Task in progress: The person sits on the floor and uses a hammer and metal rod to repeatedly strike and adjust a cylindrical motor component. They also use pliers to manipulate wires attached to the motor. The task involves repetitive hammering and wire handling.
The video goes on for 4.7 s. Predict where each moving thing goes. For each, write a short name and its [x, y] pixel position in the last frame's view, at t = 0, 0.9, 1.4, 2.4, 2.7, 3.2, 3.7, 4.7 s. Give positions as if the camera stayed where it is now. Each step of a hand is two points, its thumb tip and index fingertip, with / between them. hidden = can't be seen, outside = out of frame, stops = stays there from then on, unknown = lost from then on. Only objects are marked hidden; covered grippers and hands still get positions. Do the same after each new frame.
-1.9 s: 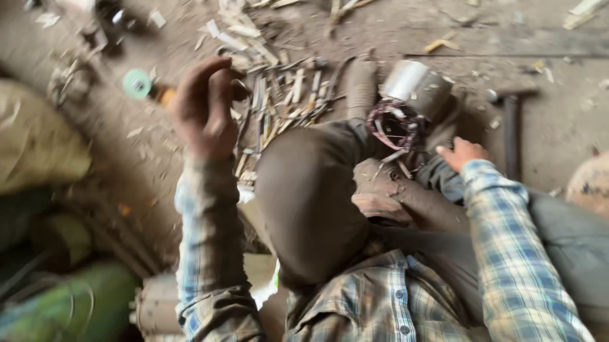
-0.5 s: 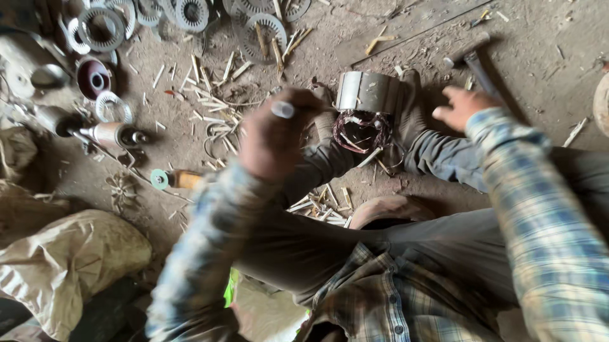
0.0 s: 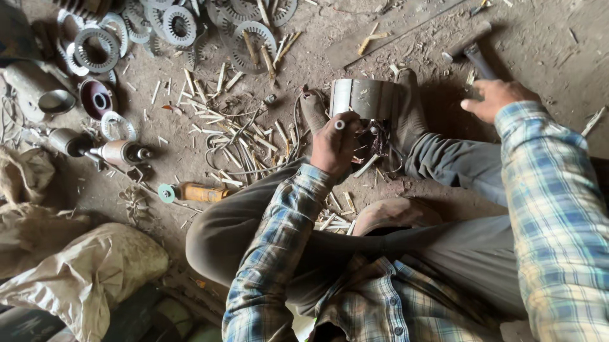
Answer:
hammer: [485, 72] [480, 48] [424, 101] [387, 121] [482, 6] [500, 4] [442, 41] [393, 132]
metal rod: [341, 125] [328, 116] [330, 111] [323, 140] [334, 125] [332, 127] [322, 127] [305, 125]
left hand: [352, 124]/[355, 116] [339, 108]/[346, 116] [341, 100]/[350, 99] [327, 106]/[339, 123] [331, 103]/[345, 115] [329, 98]/[341, 117] [319, 102]/[331, 118] [309, 104]/[318, 103]
right hand: [466, 100]/[481, 80] [469, 62]/[478, 70] [420, 113]/[429, 80] [403, 131]/[389, 103] [452, 31]/[457, 7] [470, 31]/[474, 19] [431, 65]/[433, 31] [409, 144]/[380, 122]

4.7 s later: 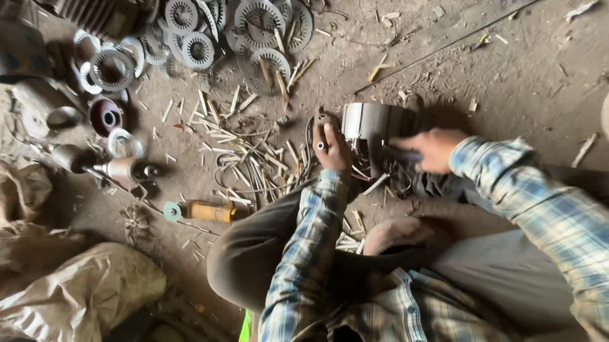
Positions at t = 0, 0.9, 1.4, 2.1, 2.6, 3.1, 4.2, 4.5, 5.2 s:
hammer: [403, 154] [416, 82] [447, 57] [387, 151] [421, 86] [463, 107] [460, 134] stops
metal rod: [322, 146] [328, 144] [328, 143] [323, 147] [325, 144] [309, 143] [286, 163] [288, 147] [288, 147]
left hand: [326, 127]/[334, 126] [339, 125]/[337, 125] [339, 125]/[339, 124] [332, 129]/[335, 128] [337, 128]/[337, 133] [324, 122]/[325, 126] [307, 148]/[301, 123] [353, 151]/[350, 146] [360, 150]/[350, 160]
right hand: [419, 166]/[391, 145] [419, 107]/[418, 73] [429, 93]/[441, 59] [409, 146]/[387, 118] [421, 107]/[430, 72] [453, 121]/[459, 77] [359, 172]/[368, 160] [364, 173]/[371, 167] [376, 179]/[379, 176]

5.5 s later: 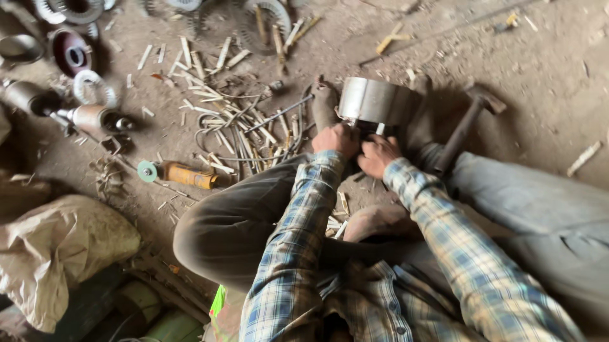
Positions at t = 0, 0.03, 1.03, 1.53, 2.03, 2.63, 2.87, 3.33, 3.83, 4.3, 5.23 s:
hammer: [466, 126] [466, 126] [464, 128] [482, 97] [484, 79] [481, 41] [379, 146] [424, 63] [443, 61] [477, 105] [521, 88]
metal rod: [278, 114] [278, 114] [317, 98] [351, 138] [332, 153] [329, 161] [325, 162] [324, 156] [327, 158] [293, 99] [256, 80]
left hand: [359, 129]/[347, 134] [356, 128]/[346, 133] [330, 96]/[332, 93] [366, 133]/[371, 132] [342, 132]/[350, 152] [341, 135]/[344, 157] [339, 137]/[342, 160] [333, 133]/[339, 155] [335, 136]/[344, 160] [305, 86]/[285, 85] [347, 126]/[344, 141]
right hand: [359, 156]/[363, 149] [359, 153]/[363, 146] [457, 124]/[472, 118] [465, 92]/[479, 92] [467, 85]/[477, 74] [453, 63]/[464, 37] [406, 118]/[400, 102] [418, 91]/[418, 80] [431, 80]/[449, 27] [483, 121]/[479, 93] [430, 114]/[436, 103]

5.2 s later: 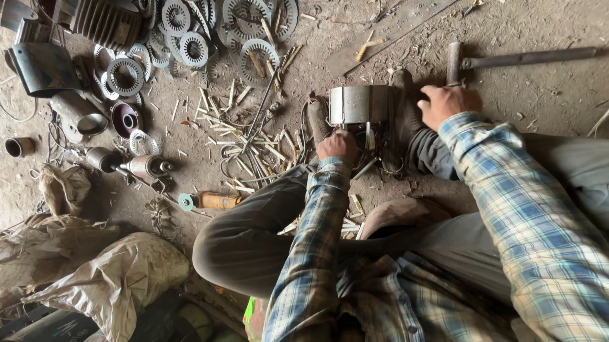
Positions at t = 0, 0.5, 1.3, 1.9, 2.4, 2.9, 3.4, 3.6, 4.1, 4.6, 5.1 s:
left hand: [344, 132]/[344, 146] [348, 138]/[341, 143] [340, 136]/[340, 135] [337, 161]/[340, 147] [362, 189]/[363, 179] [352, 156]/[350, 145] [352, 153]/[344, 146] [348, 157]/[341, 151] [351, 160]/[347, 160] [373, 166]/[372, 160] [319, 148]/[299, 132]
right hand: [419, 104]/[424, 93] [384, 132]/[374, 123] [369, 151]/[365, 142] [358, 141]/[356, 126] [357, 142]/[362, 135] [362, 157]/[364, 154] [371, 148]/[364, 140] [364, 157]/[359, 149] [358, 158]/[358, 154] [375, 152]/[377, 151] [426, 86]/[422, 70]

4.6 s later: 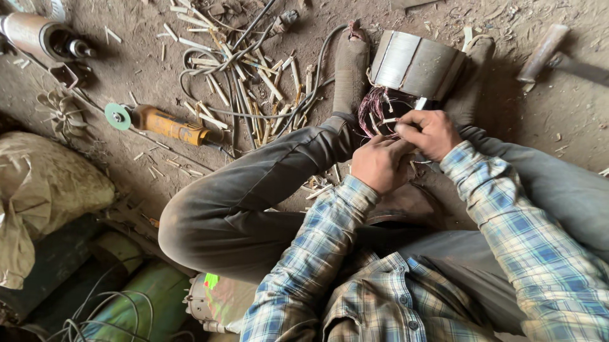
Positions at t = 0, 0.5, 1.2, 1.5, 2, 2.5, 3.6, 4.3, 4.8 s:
left hand: [407, 153]/[411, 147] [346, 107]/[330, 78] [356, 110]/[374, 94] [359, 104]/[374, 98] [359, 109]/[381, 97] [377, 113]/[382, 95] [404, 161]/[400, 152] [360, 170]/[353, 159] [381, 189]/[370, 173]
right hand: [402, 127]/[402, 126] [534, 82]/[542, 57] [406, 119]/[404, 100] [380, 117]/[380, 93] [370, 119]/[361, 115] [381, 114]/[377, 117] [396, 138]/[389, 133] [450, 126]/[446, 122] [410, 130]/[410, 129]

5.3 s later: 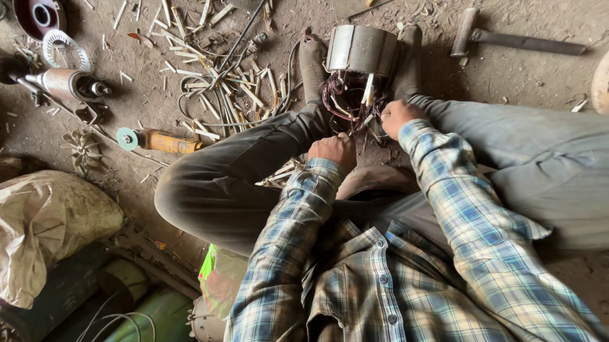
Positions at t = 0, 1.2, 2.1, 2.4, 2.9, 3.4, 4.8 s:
hammer: [516, 41] [507, 52] [395, 113] [496, 19] [417, 83] [482, 84] [437, 56]
bundle of copper wire: hidden [358, 138] [371, 134] [374, 128] [348, 160] [290, 228] hidden
left hand: [342, 144]/[337, 145] [354, 157]/[346, 166] [367, 135]/[374, 149] [368, 137]/[378, 152] [345, 176]/[350, 192] [281, 272]/[293, 285] [358, 113]/[356, 113]
right hand: [384, 117]/[385, 115] [492, 66]/[514, 40] [402, 104]/[404, 87] [482, 11]/outside [416, 95]/[418, 72] [472, 72]/[474, 69] [423, 63]/[440, 37]

